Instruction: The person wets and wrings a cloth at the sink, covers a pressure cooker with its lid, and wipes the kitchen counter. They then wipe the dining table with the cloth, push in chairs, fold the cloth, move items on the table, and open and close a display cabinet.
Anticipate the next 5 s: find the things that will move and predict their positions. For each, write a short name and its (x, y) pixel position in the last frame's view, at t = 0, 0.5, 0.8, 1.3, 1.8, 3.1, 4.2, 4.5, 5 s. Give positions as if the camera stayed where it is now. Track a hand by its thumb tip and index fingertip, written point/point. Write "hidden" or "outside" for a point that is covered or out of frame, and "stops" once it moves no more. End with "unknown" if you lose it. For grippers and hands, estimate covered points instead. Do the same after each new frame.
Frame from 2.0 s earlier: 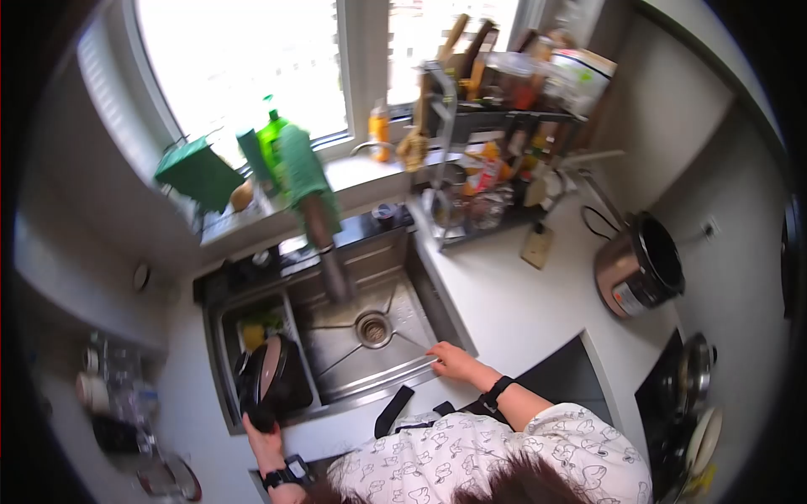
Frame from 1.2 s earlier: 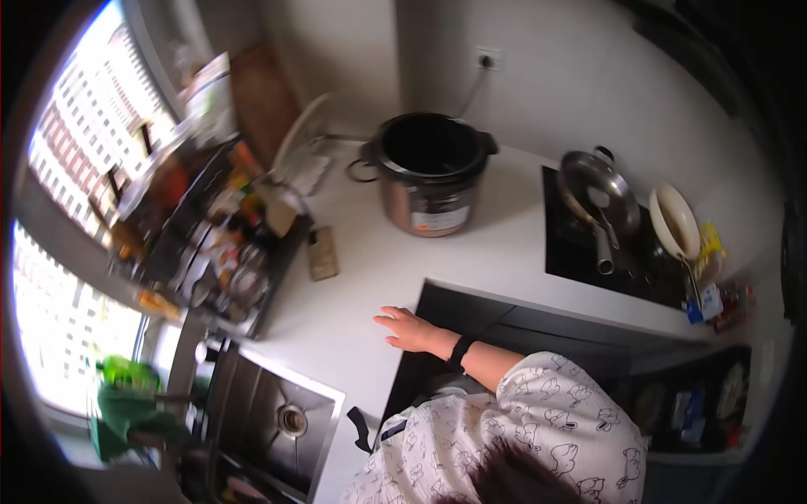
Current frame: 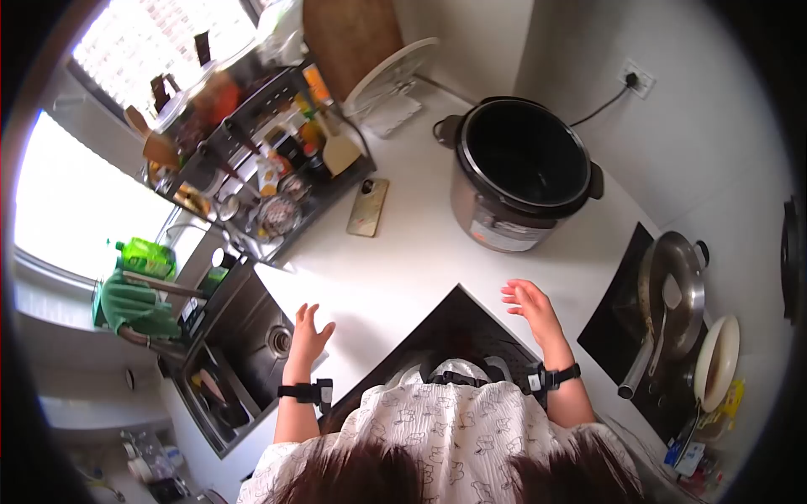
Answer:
green cleaning cloth: (131, 306) (131, 306) (131, 306) (131, 306) (131, 306) (262, 404) (258, 354) (262, 350) (253, 352)
left hand: (332, 327)/(315, 306) (311, 404)/(291, 398) (325, 455)/(305, 454) (330, 501)/(314, 500) outside (219, 439)/(230, 415) (224, 361)/(231, 352) (232, 360)/(237, 351) (227, 366)/(236, 353)
right hand: (519, 289)/(512, 282) (468, 255)/(464, 245) (397, 299)/(383, 279) (378, 321)/(373, 296) (298, 405)/(285, 382) (272, 451)/(265, 444) (219, 328)/(203, 318) (214, 322)/(202, 315) (238, 362)/(244, 355)

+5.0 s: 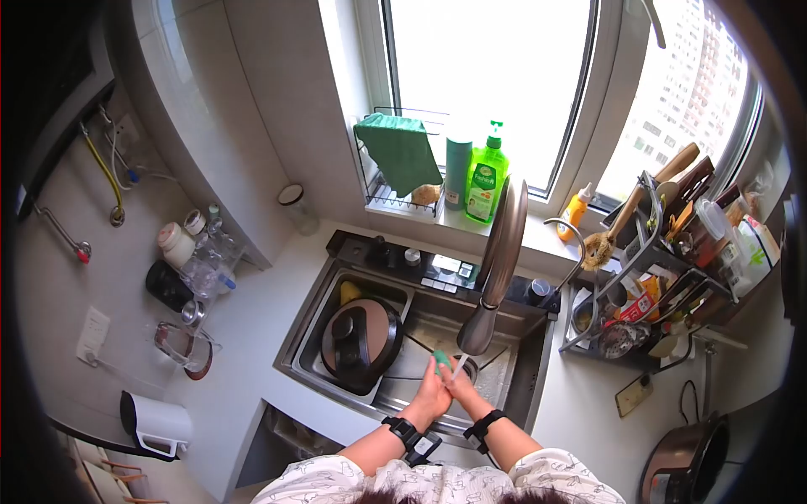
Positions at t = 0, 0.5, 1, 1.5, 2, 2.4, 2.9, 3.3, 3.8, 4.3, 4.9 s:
green cleaning cloth: (441, 360) (447, 368) (446, 372) (453, 382) (443, 382) (433, 376) (447, 374) (463, 382) (460, 389) (456, 394) (452, 397)
left hand: (433, 358)/(453, 360) (437, 359)/(452, 362) (442, 362)/(457, 376) (445, 366)/(462, 385) (461, 395)/(462, 393) (442, 376)/(444, 380) (452, 373)/(465, 374) (473, 398)/(469, 401) (462, 407)/(451, 407) (467, 416)/(457, 399) (445, 379)/(457, 381)
right hand: (440, 364)/(441, 359) (446, 388)/(450, 372) (444, 403)/(440, 396) (457, 362)/(449, 361) (435, 372)/(434, 372) (466, 307)/(461, 303) (461, 329)/(453, 330) (455, 379)/(456, 380) (447, 387)/(448, 382) (462, 391)/(478, 379) (481, 409)/(478, 404)

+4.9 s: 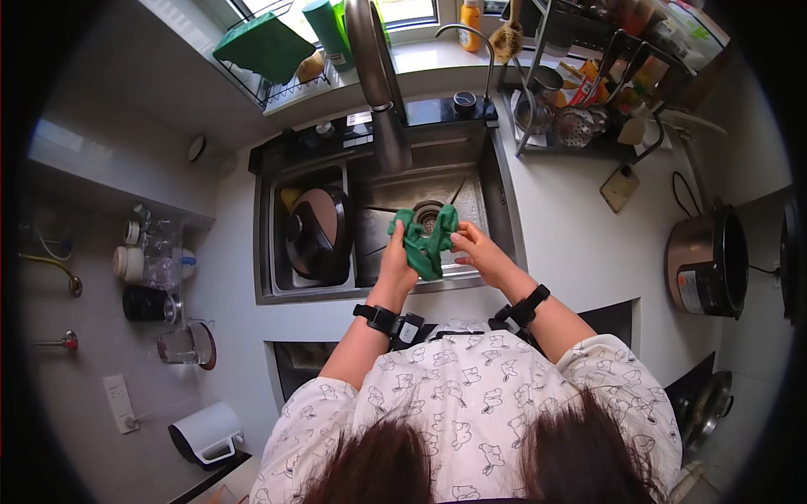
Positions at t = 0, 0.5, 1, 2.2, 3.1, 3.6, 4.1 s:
green cleaning cloth: (425, 242) (448, 250) (436, 196) (421, 106) (463, 96) (468, 93) (494, 102)
left hand: (401, 222)/(416, 220) (439, 236)/(430, 221) (435, 207)/(442, 195) (395, 242)/(400, 242) (398, 237)/(402, 237) (380, 238)/(382, 238) (393, 244)/(394, 244)
right hand: (451, 236)/(448, 234) (453, 239)/(445, 234) (451, 215)/(454, 184) (422, 119)/(413, 97) (467, 113)/(460, 102) (472, 95)/(476, 87) (489, 111)/(495, 98)

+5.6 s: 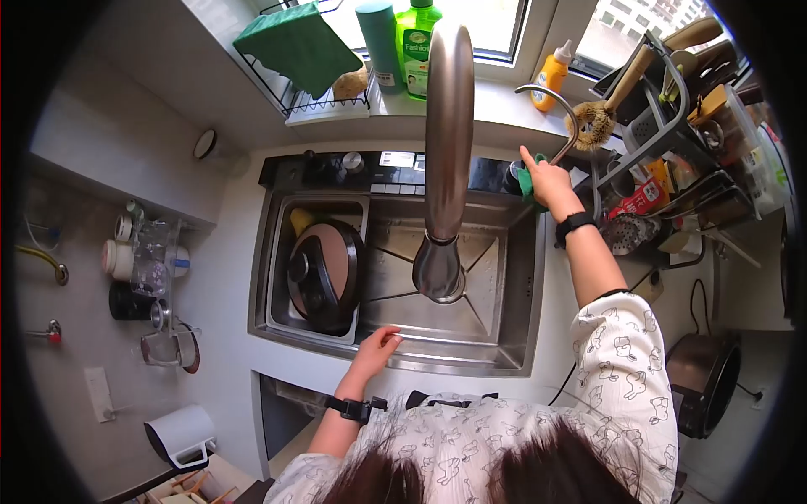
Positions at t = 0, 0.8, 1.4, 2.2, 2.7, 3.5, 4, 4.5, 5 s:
green cleaning cloth: (526, 178) (524, 185) (447, 178) (379, 200) (343, 172) (391, 172) (441, 238) (511, 368) (566, 384)
left hand: (399, 339)/(398, 330) (392, 336)/(387, 329) (387, 334)/(386, 334) (386, 333)/(384, 335) (387, 332)/(385, 335) (386, 333)/(384, 337) (387, 333)/(384, 338) (388, 334)/(385, 330) (379, 418)/(368, 410)
right hand: (544, 187)/(524, 149) (539, 194)/(537, 165) (458, 183)/(455, 150) (396, 196)/(373, 184) (361, 178)/(343, 163) (410, 173)/(400, 152) (464, 232)/(449, 217) (528, 389)/(514, 373) (565, 409)/(565, 385)

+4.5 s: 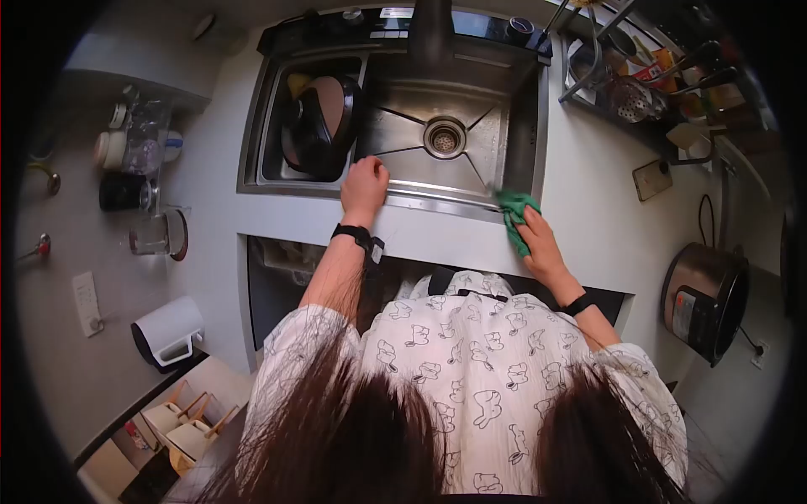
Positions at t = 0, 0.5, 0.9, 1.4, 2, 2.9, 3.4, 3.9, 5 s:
green cleaning cloth: (516, 215) (570, 243) (457, 221) (285, 201) (313, 195) (617, 229) (621, 240) (620, 248) hidden
left hand: (382, 169)/(379, 167) (368, 261)/(356, 250) (333, 297)/(323, 288) (299, 347)/(296, 343) (304, 339)/(301, 333) (425, 360)/(419, 354) (426, 351)/(421, 344) (336, 370)/(331, 364) (234, 383)/(232, 376)
right hand: (534, 244)/(519, 220) (573, 281)/(574, 247) (473, 259)/(448, 233) (285, 227)/(264, 221) (323, 228)/(298, 222) (620, 269)/(623, 248) (617, 273)/(627, 257) (611, 279)/(623, 251) (149, 204)/(144, 201)

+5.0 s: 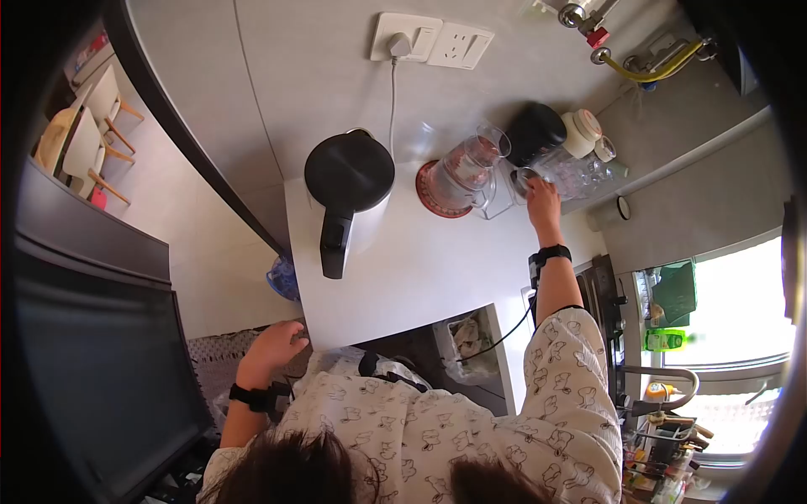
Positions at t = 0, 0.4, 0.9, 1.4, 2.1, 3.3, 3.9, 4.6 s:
round steel pitcher lid: (525, 181) (541, 154) (494, 135) (491, 134) (492, 140) (492, 140) (492, 140) hidden
left hand: (304, 341)/(301, 327) (312, 327)/(308, 313) (307, 333)/(305, 321) (308, 331)/(305, 319) (307, 332)/(304, 321) (347, 359)/(343, 343) (466, 499)/(471, 489) outside/(531, 501)
right hand: (529, 192)/(531, 183) (563, 147)/(555, 142) (505, 122)/(504, 129) (495, 138)/(501, 128) (515, 172)/(537, 156) (532, 342)/(541, 339) outside outside

